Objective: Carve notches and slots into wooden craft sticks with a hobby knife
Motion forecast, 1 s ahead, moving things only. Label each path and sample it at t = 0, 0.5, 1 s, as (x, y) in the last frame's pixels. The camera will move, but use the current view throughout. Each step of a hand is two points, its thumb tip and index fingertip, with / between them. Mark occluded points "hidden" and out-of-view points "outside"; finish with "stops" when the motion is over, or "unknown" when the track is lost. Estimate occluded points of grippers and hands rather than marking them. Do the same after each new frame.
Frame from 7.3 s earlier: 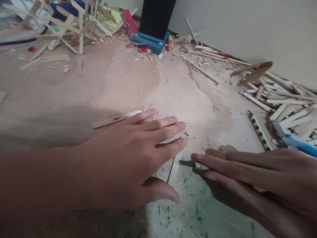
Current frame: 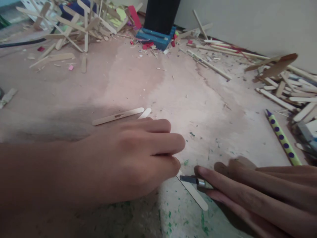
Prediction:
left hand: (175, 158)/(162, 172) (174, 157)/(162, 172) (173, 164)/(167, 176)
right hand: (193, 208)/(182, 184) (210, 196)/(190, 178) (228, 191)/(198, 173)

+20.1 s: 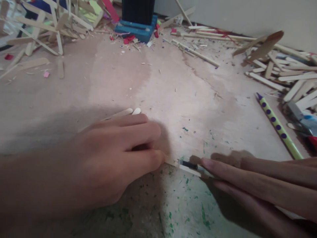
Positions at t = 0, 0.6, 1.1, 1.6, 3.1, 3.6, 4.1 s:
left hand: (152, 151)/(150, 168) (150, 151)/(156, 166) (148, 151)/(152, 168) (147, 150)/(151, 168) (150, 143)/(151, 165) (159, 156)/(151, 169) (157, 189)/(150, 180)
right hand: (205, 197)/(194, 173) (224, 187)/(196, 168) (210, 197)/(192, 170) (222, 176)/(190, 153) unknown

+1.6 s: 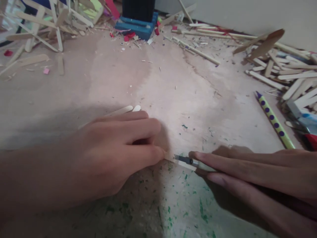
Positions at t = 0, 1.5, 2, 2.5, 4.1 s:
left hand: (148, 147)/(151, 164) (151, 140)/(151, 162) (159, 152)/(151, 165) (157, 184)/(150, 176) (157, 176)/(148, 178)

